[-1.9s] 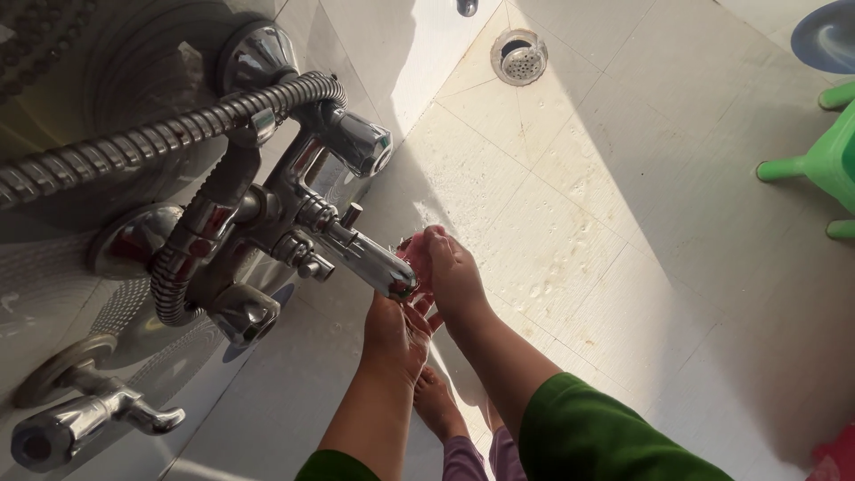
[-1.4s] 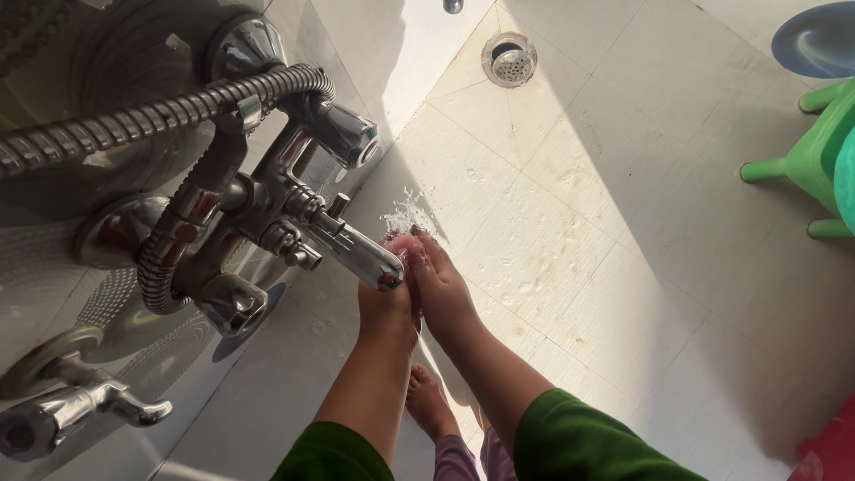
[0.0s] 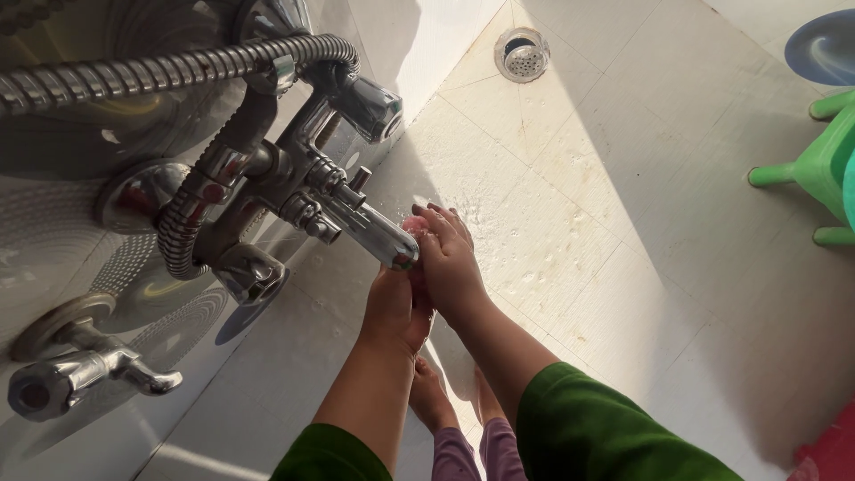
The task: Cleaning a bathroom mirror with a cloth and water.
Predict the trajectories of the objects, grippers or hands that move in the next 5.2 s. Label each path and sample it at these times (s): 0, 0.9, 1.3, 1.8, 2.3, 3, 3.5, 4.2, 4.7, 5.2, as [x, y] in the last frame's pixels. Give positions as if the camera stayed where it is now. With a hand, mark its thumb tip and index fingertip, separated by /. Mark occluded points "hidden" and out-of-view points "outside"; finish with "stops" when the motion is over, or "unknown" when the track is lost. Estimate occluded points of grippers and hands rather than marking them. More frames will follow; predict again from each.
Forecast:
pink cloth: [417, 238] [418, 253] [438, 254] [412, 293] [439, 244] [421, 270] [426, 250] [434, 246] [421, 270] [423, 257]
left hand: [402, 240]/[422, 229] [384, 237]/[398, 222] [393, 257]/[381, 243] [402, 253]/[423, 244] [404, 242]/[423, 228] [386, 238]/[415, 230] [410, 222]/[425, 220] [429, 253]/[422, 235] [358, 259]/[367, 236] [393, 232]/[408, 220]
right hand: [422, 232]/[409, 226] [429, 241]/[431, 239] [480, 215]/[477, 217] [410, 269]/[401, 249] [479, 244]/[474, 239] [426, 212]/[415, 218] [442, 213]/[432, 204] [451, 207]/[424, 219] [420, 222]/[406, 227] [452, 191]/[405, 218]

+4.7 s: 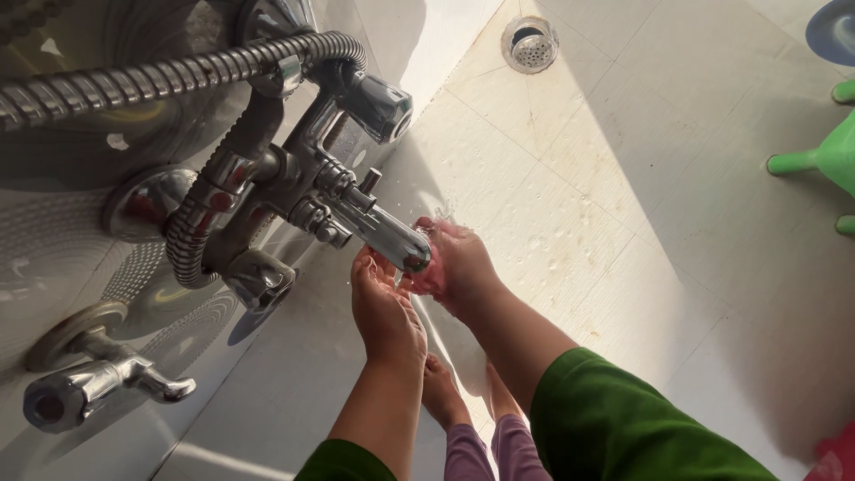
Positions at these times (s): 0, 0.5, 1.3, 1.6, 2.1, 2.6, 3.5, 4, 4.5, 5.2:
pink cloth: [427, 271] [429, 258] [414, 284] [377, 289] [336, 440] hidden hidden hidden hidden hidden
left hand: [363, 261]/[372, 237] [398, 233]/[413, 221] [392, 271]/[405, 265] [374, 298]/[378, 282] outside/[206, 406] unknown
right hand: [426, 223]/[411, 228] [457, 191]/[409, 219] [347, 204]/[367, 182] [342, 217]/[351, 185] [410, 468]/[350, 305] unknown

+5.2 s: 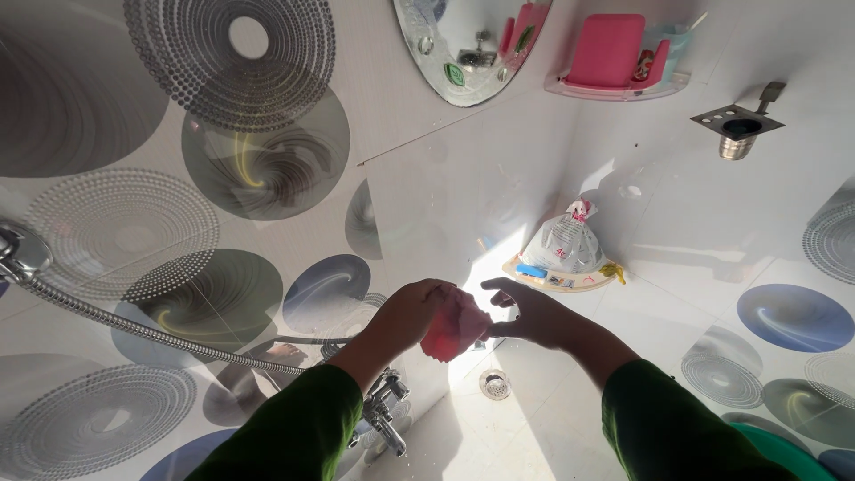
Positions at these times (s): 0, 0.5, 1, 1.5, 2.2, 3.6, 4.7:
pink cloth: [453, 322] [482, 304] [506, 296] [542, 37] outside outside outside
left hand: [441, 292]/[451, 295] [464, 253]/[463, 272] [471, 248]/[463, 232] [468, 42]/[475, 15] outside outside outside
right hand: [491, 340]/[483, 286] [487, 290]/[485, 283] [512, 241]/[514, 230] outside outside outside outside

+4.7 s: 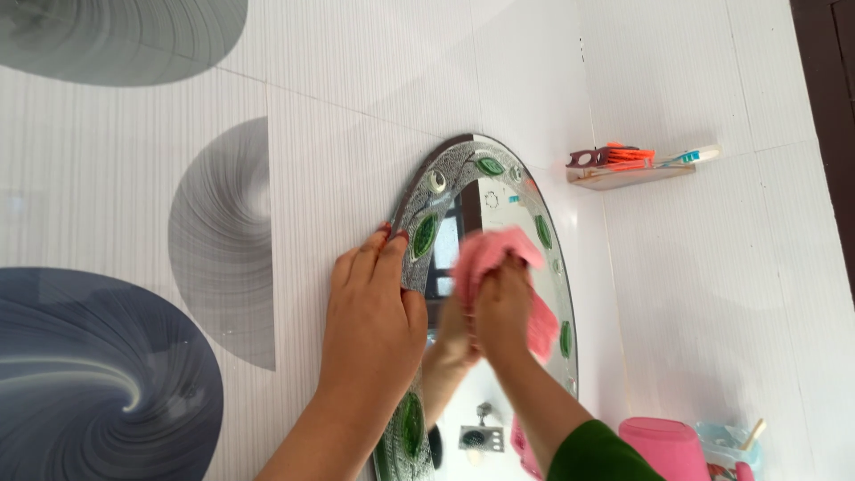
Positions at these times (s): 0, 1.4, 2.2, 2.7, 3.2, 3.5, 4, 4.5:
pink cloth: [497, 265] [475, 373] [539, 390] [504, 465] [454, 425] outside outside outside
left hand: [402, 286]/[395, 240] [402, 286]/[406, 241] [408, 283]/[409, 247] [411, 292]/[411, 251] [398, 350]/[400, 294] [418, 361]/[406, 298] [419, 369]/[412, 305] [437, 379]/[424, 321]
right hand: [493, 274]/[506, 251] [478, 409]/[501, 365] [528, 403]/[531, 373] outside/[507, 450] outside/[438, 426] outside outside outside

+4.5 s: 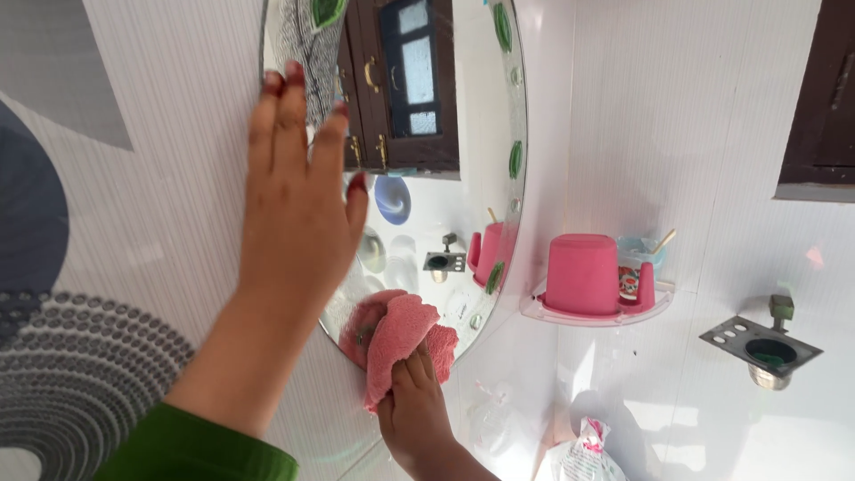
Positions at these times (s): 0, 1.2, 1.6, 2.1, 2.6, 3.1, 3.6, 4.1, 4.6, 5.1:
pink cloth: [403, 341] [447, 380] [459, 341] [466, 265] [486, 221] [477, 141] [442, 219] [491, 123] [390, 94] [471, 94]
left hand: [358, 179]/[337, 111] [372, 331]/[355, 269] [371, 330]/[354, 269] [382, 318]/[364, 251] [385, 230]/[366, 149] [352, 227]/[339, 151] [343, 218]/[334, 141] [339, 220]/[332, 150] [334, 216]/[328, 141] [334, 220]/[323, 144]
right hand: [382, 387]/[380, 346] [439, 424]/[433, 401] [449, 380]/[445, 362] [450, 274]/[453, 261] [471, 220]/[477, 210] [457, 143]/[456, 134] [461, 209]/[449, 183] [504, 120]/[507, 82] [404, 132]/[395, 95] [472, 121]/[485, 70]

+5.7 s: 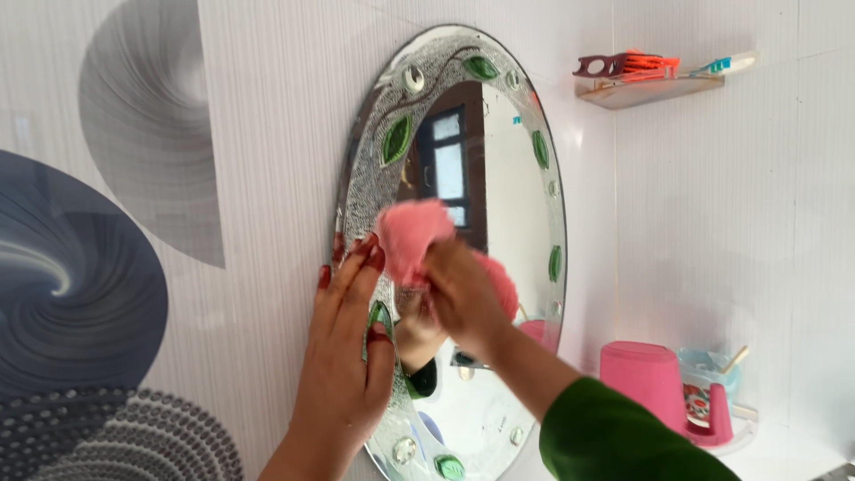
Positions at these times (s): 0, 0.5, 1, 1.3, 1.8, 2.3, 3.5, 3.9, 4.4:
pink cloth: [421, 240] [528, 245] [443, 255] [479, 282] [427, 269] [438, 249] [540, 183] [473, 124] [414, 311]
right hand: [432, 283]/[416, 263] [530, 255]/[541, 225] [456, 290]/[442, 273] [488, 313]/[496, 271] [415, 332]/[419, 316] [420, 309]/[423, 301] [536, 200]/[538, 178] [480, 167]/[481, 134] [414, 369]/[405, 342]

